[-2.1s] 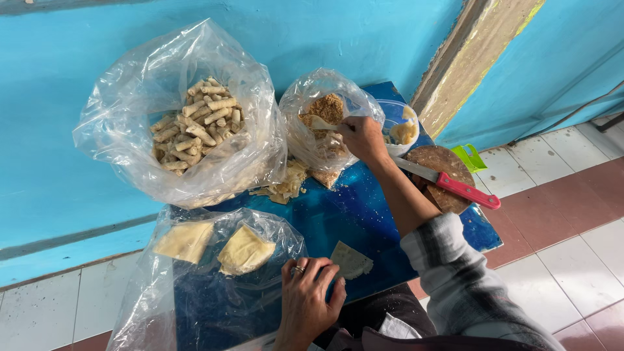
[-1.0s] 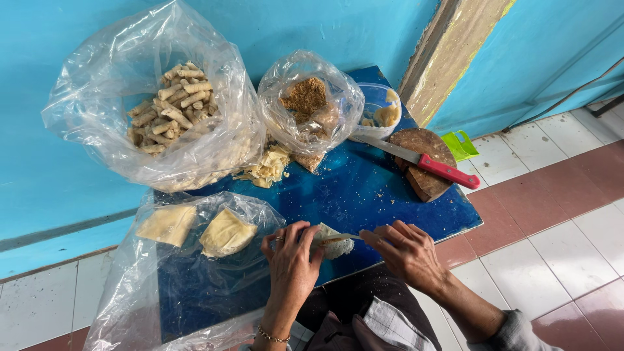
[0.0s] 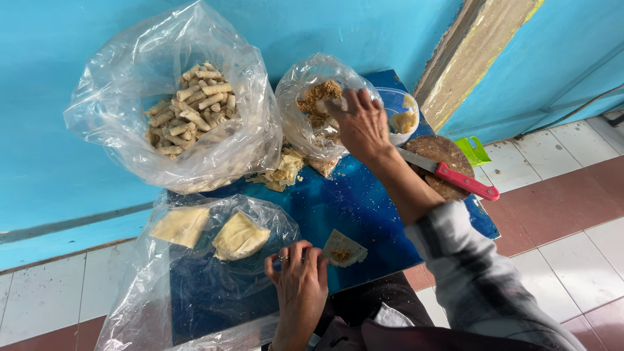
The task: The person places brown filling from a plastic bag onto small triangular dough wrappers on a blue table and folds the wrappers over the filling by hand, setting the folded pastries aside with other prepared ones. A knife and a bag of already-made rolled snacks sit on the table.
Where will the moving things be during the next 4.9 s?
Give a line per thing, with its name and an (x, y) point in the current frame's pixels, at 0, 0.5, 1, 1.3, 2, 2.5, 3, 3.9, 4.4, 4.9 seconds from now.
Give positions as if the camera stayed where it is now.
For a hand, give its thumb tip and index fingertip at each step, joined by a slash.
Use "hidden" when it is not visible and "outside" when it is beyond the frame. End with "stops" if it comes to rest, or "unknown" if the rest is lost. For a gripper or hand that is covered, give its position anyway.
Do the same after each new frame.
small clear plastic spoon: (327, 105) (319, 116) stops
triangular dough wrapper: (343, 251) (340, 251) (336, 247) (335, 245) (333, 239) (333, 240) (332, 237) (332, 236) (331, 237) (329, 231)
left hand: (327, 263)/(320, 259) (323, 261)/(315, 252) (326, 256)/(324, 248) (330, 262)/(325, 245) (325, 252)/(326, 247) (325, 245)/(324, 244) (329, 246)/(322, 248) (330, 247)/(325, 242) (325, 248)/(326, 234) (327, 240)/(326, 229)
right hand: (346, 117)/(323, 101) (361, 255)/(368, 244) (345, 254)/(347, 244) (343, 270)/(343, 251) (334, 252)/(338, 244) (338, 258)/(334, 253) (342, 250)/(336, 243) (336, 248)/(333, 237) (338, 245)/(335, 236) (339, 237)/(331, 226)

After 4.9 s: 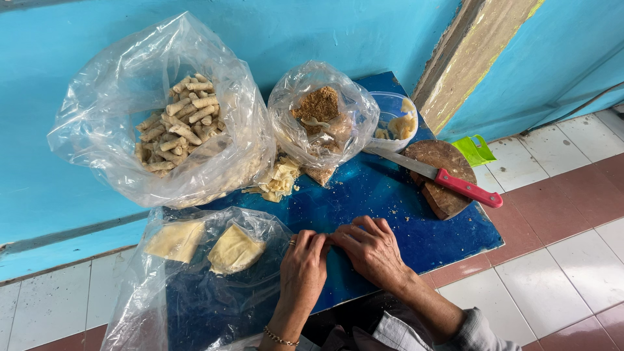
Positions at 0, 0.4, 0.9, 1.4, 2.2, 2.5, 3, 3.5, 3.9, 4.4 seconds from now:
triangular dough wrapper: hidden hidden hidden (232, 247) (296, 200) (327, 246) (343, 254) stops
left hand: (327, 248)/(326, 236) (319, 243)/(318, 244) (231, 279)/(233, 274) (233, 270)/(233, 262) (241, 267)/(234, 250) (277, 266)/(275, 251) (325, 276)/(322, 263) (330, 283)/(325, 269) (329, 280)/(325, 267) (336, 269)/(330, 252)
right hand: (339, 244)/(331, 234) (329, 247)/(326, 236) (214, 125)/(182, 107) (253, 250)/(250, 244) (309, 178)/(306, 181) (347, 255)/(338, 249) (380, 196)/(376, 170) (376, 157)/(386, 145) (378, 154)/(387, 139) (358, 241)/(338, 236)

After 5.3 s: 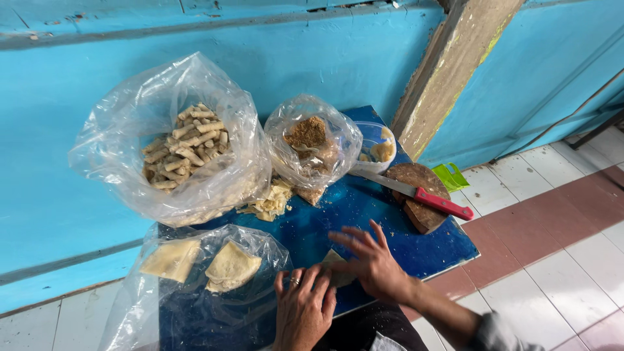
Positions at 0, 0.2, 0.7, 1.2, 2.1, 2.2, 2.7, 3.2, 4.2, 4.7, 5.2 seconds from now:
small clear plastic spoon: (306, 151) (306, 151) (304, 145) (302, 141) (337, 264) (333, 266) (333, 273) (302, 248) (287, 133) (302, 153) (302, 153)
left hand: (333, 290)/(328, 271) (332, 290)/(327, 273) (333, 293)/(330, 279) (333, 293)/(328, 276) (320, 278)/(313, 265) (322, 282)/(312, 260) (321, 288)/(318, 268) (299, 251)/(302, 237) (297, 142)/(303, 120) (312, 281)/(305, 277) (323, 277)/(320, 275)
right hand: (355, 270)/(331, 265) (366, 225)/(352, 217) (309, 140)/(308, 139) (313, 140)/(317, 146) (357, 267)/(355, 264) (360, 272)/(352, 262) (367, 283)/(355, 267) (361, 187)/(354, 167) (363, 245)/(356, 232) (352, 280)/(355, 271) (350, 283)/(350, 274)

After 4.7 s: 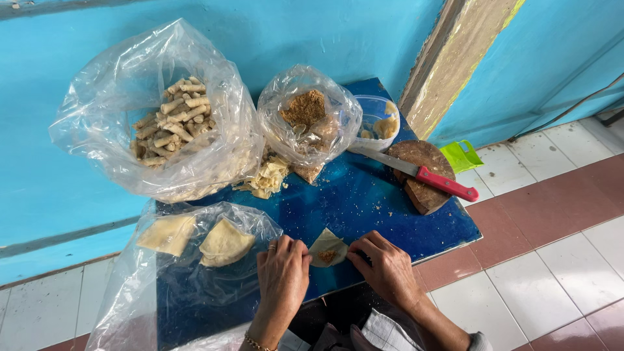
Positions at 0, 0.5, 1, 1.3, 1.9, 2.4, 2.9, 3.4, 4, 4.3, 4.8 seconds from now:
triangular dough wrapper: (328, 251) (329, 249) (328, 244) (327, 239) (327, 237) (328, 238) (328, 242) (328, 241) (328, 242) (325, 242) (321, 235)
left hand: (311, 258)/(304, 254) (321, 254)/(318, 252) (328, 271)/(329, 255) (326, 258)/(326, 252) (326, 256)/(326, 247) (323, 248)/(320, 242) (325, 261)/(324, 257) (331, 261)/(331, 250) (327, 257)/(327, 248) (328, 257)/(326, 244) (322, 251)/(319, 232)
right hand: (350, 258)/(354, 250) (348, 260)/(349, 252) (336, 273)/(335, 255) (335, 255)/(335, 249) (334, 256)/(333, 249) (337, 262)/(331, 251) (337, 254)/(339, 249) (335, 255)/(335, 248) (339, 254)/(336, 239) (341, 252)/(333, 242) (334, 254)/(326, 228)

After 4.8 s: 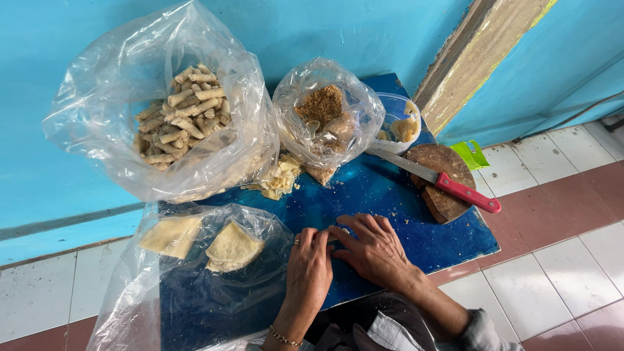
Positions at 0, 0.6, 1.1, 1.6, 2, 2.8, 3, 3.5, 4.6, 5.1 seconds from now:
triangular dough wrapper: hidden hidden (224, 241) (225, 244) (230, 237) (269, 188) (309, 180) (330, 256) (338, 260) (338, 260)
left hand: (327, 251)/(325, 232) (252, 268)/(254, 265) (226, 262)/(222, 250) (229, 263)/(229, 250) (234, 263)/(233, 246) (237, 266)/(232, 242) (231, 268)/(229, 245) (311, 278)/(315, 261) (315, 282)/(319, 269) (316, 283)/(320, 271)
right hand: (339, 255)/(333, 229) (301, 189)/(300, 176) (247, 247)/(242, 239) (243, 242)/(243, 234) (247, 232)/(248, 227) (284, 175)/(287, 172) (320, 171)/(321, 170) (328, 283)/(327, 258) (384, 154)/(385, 142) (380, 152)/(384, 142)

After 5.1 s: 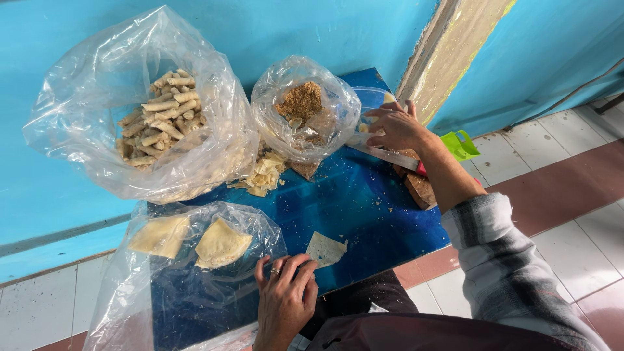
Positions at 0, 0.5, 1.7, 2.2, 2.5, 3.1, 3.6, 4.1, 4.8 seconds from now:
small clear plastic spoon: (295, 123) (295, 123) (295, 123) (295, 123) (295, 123) (299, 117) (301, 114) (319, 130) (331, 244)
left hand: (310, 278)/(314, 266) (309, 276)/(312, 264) (319, 275)/(318, 254) (318, 275)/(317, 254) (319, 275)/(317, 254) (324, 279)/(323, 261) (325, 279)/(323, 260) (315, 272)/(316, 257) (319, 261)/(320, 248)
right hand: (368, 147)/(372, 138) (368, 148)/(375, 136) (347, 240)/(320, 230) (380, 171)/(366, 166) (389, 146)/(383, 134) (307, 129)/(299, 125) (307, 113)/(301, 111) (338, 132)/(334, 129) (354, 246)/(342, 235)

